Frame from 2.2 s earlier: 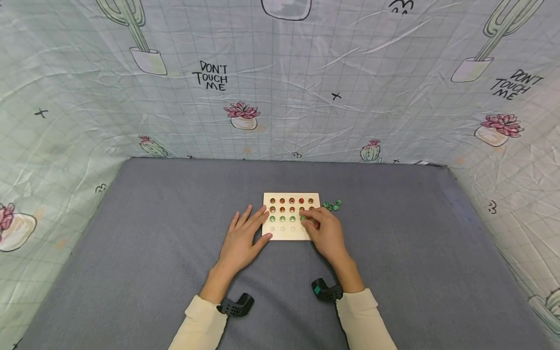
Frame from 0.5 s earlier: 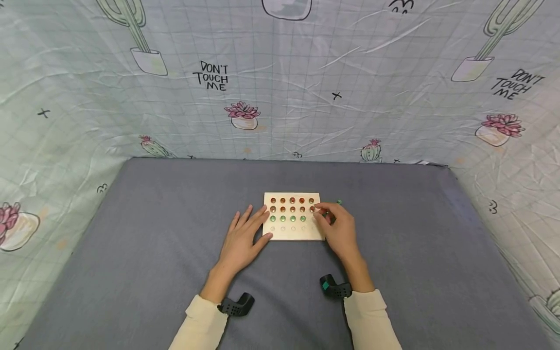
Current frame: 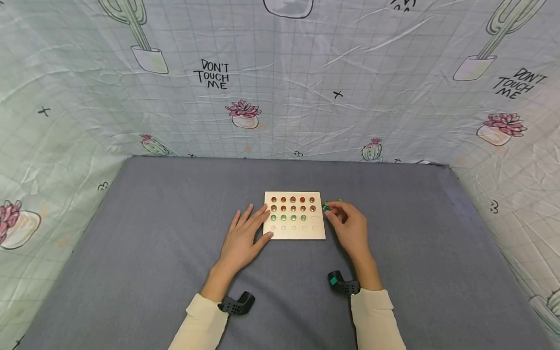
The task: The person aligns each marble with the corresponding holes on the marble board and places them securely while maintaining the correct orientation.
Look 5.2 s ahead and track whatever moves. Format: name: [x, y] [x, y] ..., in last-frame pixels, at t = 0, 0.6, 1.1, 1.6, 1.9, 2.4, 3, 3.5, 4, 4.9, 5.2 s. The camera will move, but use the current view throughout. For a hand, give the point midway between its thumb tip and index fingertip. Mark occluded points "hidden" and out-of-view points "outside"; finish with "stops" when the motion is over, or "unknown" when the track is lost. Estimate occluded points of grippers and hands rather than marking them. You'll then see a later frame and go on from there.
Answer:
green glass marble: [329, 211] [329, 211] [329, 211] [329, 212] [329, 212] [329, 212] [329, 211] [327, 210] [324, 209] [314, 215] [313, 216]
right hand: [326, 209] [327, 211] [326, 212] [327, 213] [327, 213] [327, 212] [326, 212] [325, 211] [322, 210] [312, 217] [311, 217]

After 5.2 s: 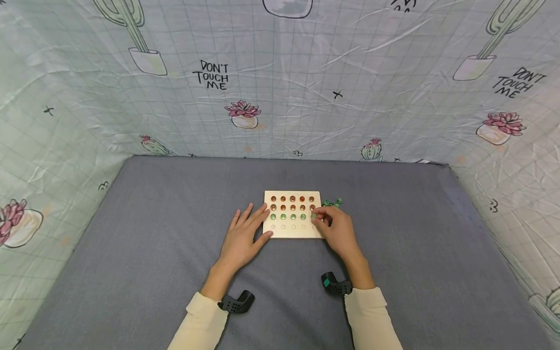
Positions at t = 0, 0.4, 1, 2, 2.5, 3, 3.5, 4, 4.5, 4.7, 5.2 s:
green glass marble: hidden hidden hidden [326, 210] [328, 209] [327, 211] [328, 210] [327, 207] [319, 206] [315, 207] [307, 208]
right hand: [311, 217] [311, 217] [310, 218] [322, 210] [322, 209] [322, 211] [324, 211] [324, 207] [317, 207] [313, 207] [304, 210]

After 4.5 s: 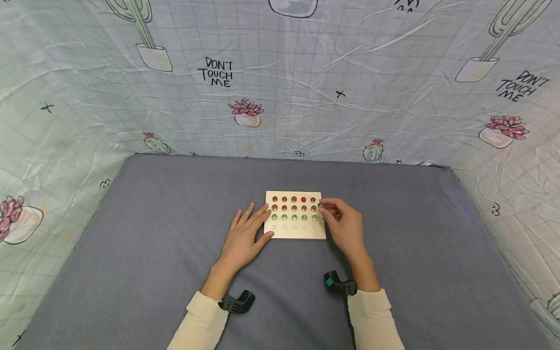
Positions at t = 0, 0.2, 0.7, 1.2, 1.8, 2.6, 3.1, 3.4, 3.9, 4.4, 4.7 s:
green glass marble: [320, 206] [317, 206] [309, 207] [296, 213] [280, 222] [275, 227] stops
right hand: [318, 206] [315, 206] [306, 209] [292, 215] [276, 224] [270, 227] [270, 227] [270, 227] [275, 222] [294, 210] [309, 206]

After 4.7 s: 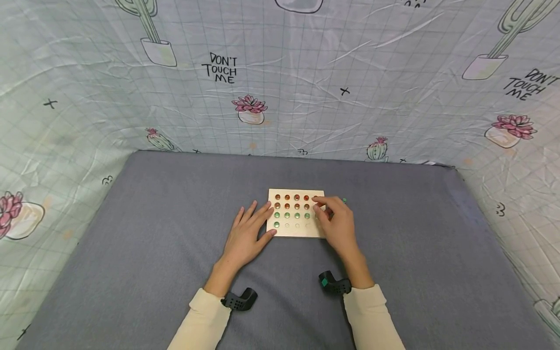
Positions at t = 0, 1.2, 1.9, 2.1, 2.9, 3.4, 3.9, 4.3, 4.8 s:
green glass marble: [335, 206] [335, 205] [335, 207] [335, 207] [335, 208] [332, 206] [323, 206] [314, 208] [299, 214]
right hand: [312, 204] [333, 205] [333, 207] [333, 208] [333, 209] [330, 206] [320, 207] [310, 210] [296, 217]

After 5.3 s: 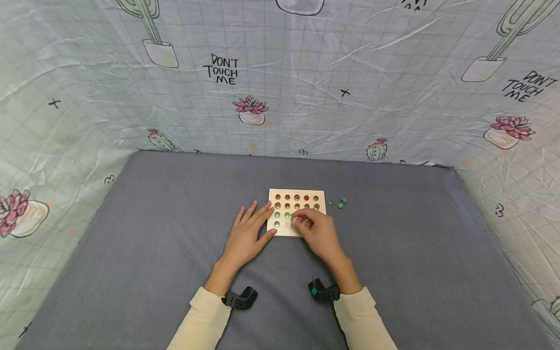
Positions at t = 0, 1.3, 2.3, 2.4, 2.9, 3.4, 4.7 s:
right hand: [290, 221] [284, 226] [284, 225] [287, 221] [306, 208] [325, 204] [328, 207]

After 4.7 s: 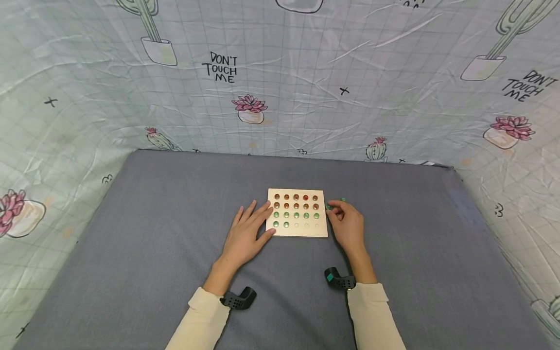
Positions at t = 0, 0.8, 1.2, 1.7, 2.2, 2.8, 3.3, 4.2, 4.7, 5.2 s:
green glass marble: [329, 206] [329, 207] [328, 208] [327, 207] [315, 210] [303, 219] [297, 223] stops
right hand: [327, 207] [326, 208] [326, 208] [325, 208] [312, 211] [299, 220] [295, 224] [293, 224] [296, 220] [308, 212]

